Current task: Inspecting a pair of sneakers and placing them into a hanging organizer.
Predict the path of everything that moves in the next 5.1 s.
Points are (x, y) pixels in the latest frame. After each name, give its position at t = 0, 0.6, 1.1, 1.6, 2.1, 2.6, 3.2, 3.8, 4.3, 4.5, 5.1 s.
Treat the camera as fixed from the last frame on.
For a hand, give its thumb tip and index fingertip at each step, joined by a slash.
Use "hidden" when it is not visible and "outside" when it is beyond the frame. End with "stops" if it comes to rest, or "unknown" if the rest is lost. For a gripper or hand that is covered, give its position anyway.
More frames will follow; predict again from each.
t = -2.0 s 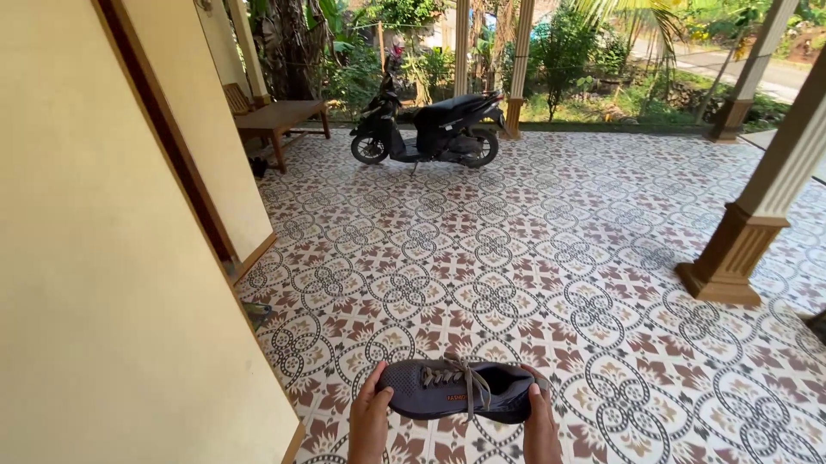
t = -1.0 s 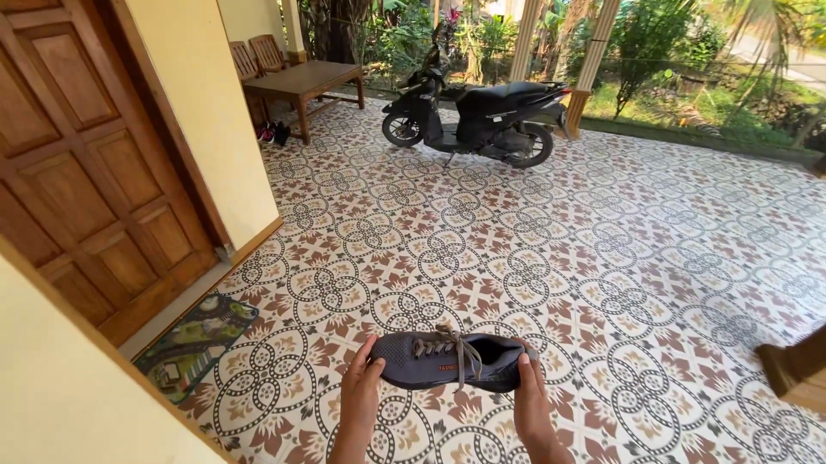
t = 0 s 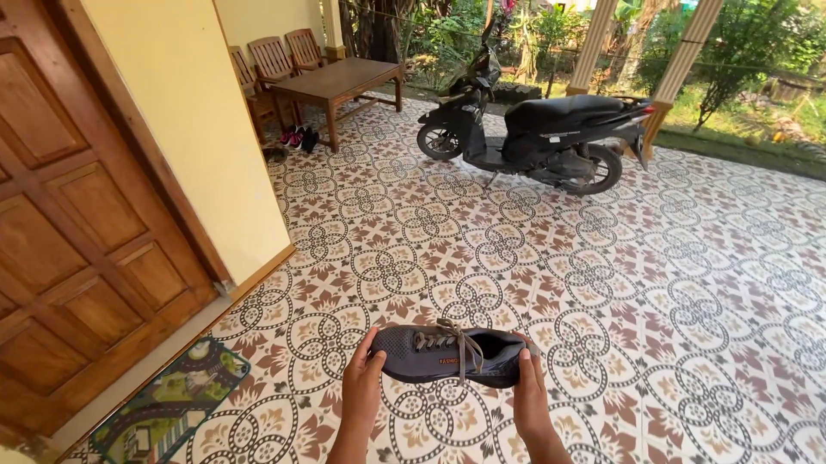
gray lace-up sneaker: (452, 356) (439, 319) (417, 286) (398, 262) (388, 234) (370, 214) (347, 205) (323, 188) (303, 185) (291, 188) (261, 179)
left hand: (382, 351)/(376, 327) (377, 319)/(368, 303) (359, 285)/(353, 271) (346, 267)/(338, 257) (341, 241)/(331, 235) (326, 222)/(316, 215) (306, 214)/(296, 209) (286, 200)/(276, 198) (269, 198)/(256, 198) (253, 202)/(242, 202) (227, 194)/(214, 194)
right hand: (529, 351)/(516, 337) (506, 306)/(493, 299) (477, 274)/(465, 271) (451, 245)/(442, 242) (434, 214)/(424, 213) (412, 195)/(404, 196) (387, 184)/(380, 188) (356, 163)/(349, 169) (334, 158)/(328, 165) (320, 161)/(316, 168) (289, 152)/(283, 160)

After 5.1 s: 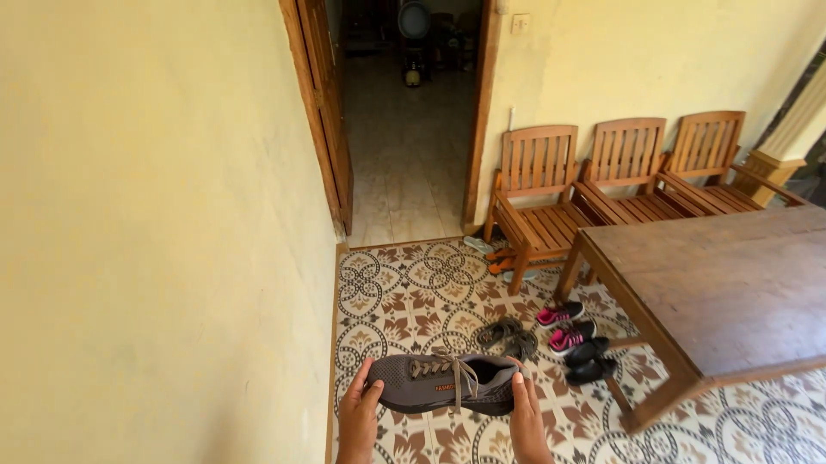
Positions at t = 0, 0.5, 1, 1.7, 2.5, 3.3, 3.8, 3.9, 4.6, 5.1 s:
gray lace-up sneaker: (444, 384) (440, 324) (428, 285) (421, 253) (425, 212) (420, 191) (423, 178) (424, 174) (426, 146) (427, 133)
left hand: (379, 383)/(371, 360) (382, 334)/(371, 315) (376, 287)/(368, 274) (376, 254)/(367, 243) (386, 218)/(380, 209) (384, 193)/(378, 187) (388, 176)/(383, 171) (390, 173)/(385, 170) (395, 141)/(393, 137) (399, 130)/(396, 126)
right hand: (522, 373)/(506, 363) (504, 304)/(493, 300) (487, 270)/(478, 266) (469, 248)/(468, 241) (469, 195)/(462, 196) (459, 179)/(455, 181) (461, 168)/(457, 175) (462, 165)/(457, 170) (461, 141)/(459, 144) (460, 128)/(458, 130)

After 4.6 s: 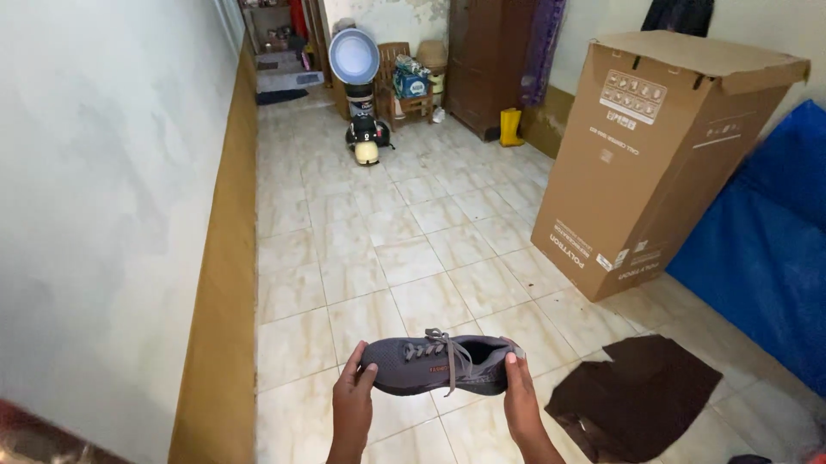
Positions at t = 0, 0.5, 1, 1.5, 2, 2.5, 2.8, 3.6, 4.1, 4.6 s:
gray lace-up sneaker: (439, 365) (428, 312) (436, 287) (428, 254) (428, 233) (446, 207) (453, 206) (473, 180) (490, 165) (499, 152)
left hand: (373, 365)/(364, 343) (372, 315)/(363, 299) (383, 290)/(375, 276) (381, 250)/(376, 239) (384, 226)/(381, 218) (405, 205)/(401, 197) (413, 201)/(410, 195) (438, 169)/(437, 166) (456, 164)/(454, 154) (467, 148)/(466, 137)
right hand: (513, 354)/(500, 340) (493, 301)/(484, 291) (495, 275)/(487, 268) (484, 246)/(476, 241) (479, 228)/(474, 225) (493, 199)/(490, 196) (499, 201)/(496, 198) (514, 181)/(514, 181) (530, 163)/(528, 165) (536, 151)/(532, 156)

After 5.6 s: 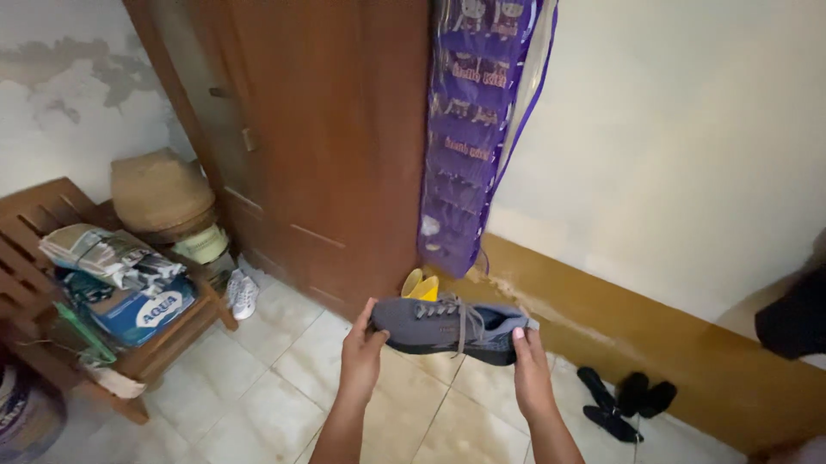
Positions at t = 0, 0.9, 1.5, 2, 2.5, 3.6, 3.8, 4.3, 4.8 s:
gray lace-up sneaker: (452, 330) (453, 323) (457, 287) (459, 242) (483, 202) (484, 135) (460, 130) (423, 126) (391, 128)
left hand: (385, 333)/(374, 300) (396, 321)/(384, 297) (403, 272)/(392, 254) (403, 231)/(392, 215) (424, 185)/(415, 168) (480, 193)/(473, 166) (481, 197)/(472, 169) (489, 202)/(478, 167) (492, 199)/(484, 165)
right hand: (521, 330)/(514, 320) (499, 339)/(503, 319) (491, 314)/(498, 290) unknown

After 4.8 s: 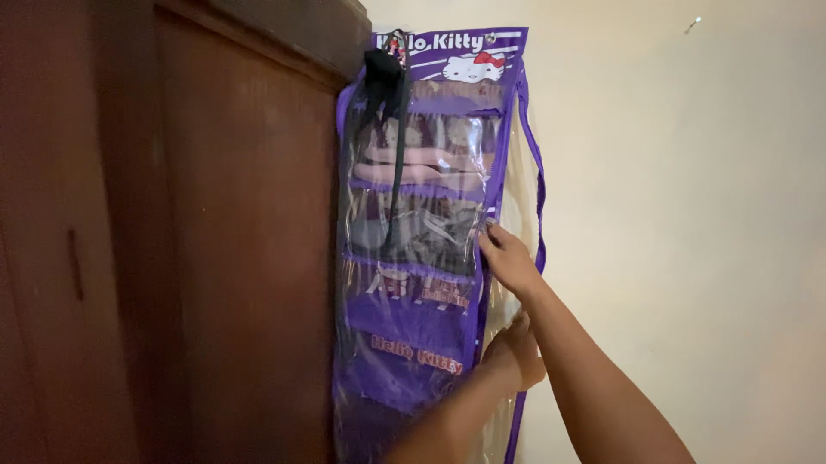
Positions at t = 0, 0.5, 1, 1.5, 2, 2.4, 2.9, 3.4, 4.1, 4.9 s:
gray lace-up sneaker: (419, 236) (414, 237) (423, 227) (421, 233) (412, 234) (411, 232) (410, 231) (482, 227) (573, 274) (421, 374)
left hand: (552, 353)/(544, 298) (561, 357)/(547, 311) (548, 368)/(540, 312) (546, 373)/(541, 309) (544, 374)/(536, 320) (538, 374)/(535, 315) (540, 373)/(533, 314) (537, 366)/(527, 314) (516, 320)/(481, 259) (417, 402)/(402, 362)
right hand: (476, 235)/(479, 237) (461, 246)/(467, 235) (471, 248)/(486, 211) (490, 259)/(477, 217) (458, 267)/(462, 213) (485, 254)/(470, 219) (466, 254)/(457, 217) (527, 215)/(533, 206) (616, 219)/(627, 192) outside/(501, 375)

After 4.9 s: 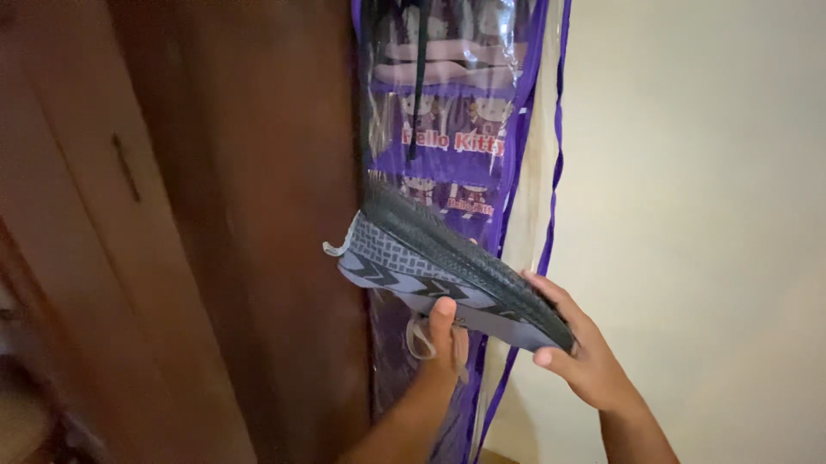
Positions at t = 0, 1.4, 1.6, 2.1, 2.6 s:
gray lace-up sneaker: (452, 277) (554, 168) (539, 155) (489, 141) (456, 137)
left hand: (447, 301)/(434, 268) (554, 197)/(508, 179) (545, 192)/(495, 174) (545, 263)/(540, 241) (540, 275)/(534, 252)
right hand: (529, 356)/(528, 277) (621, 182)/(610, 176) (615, 157)/(597, 155) (555, 128)/(551, 119) (502, 166)/(511, 119)

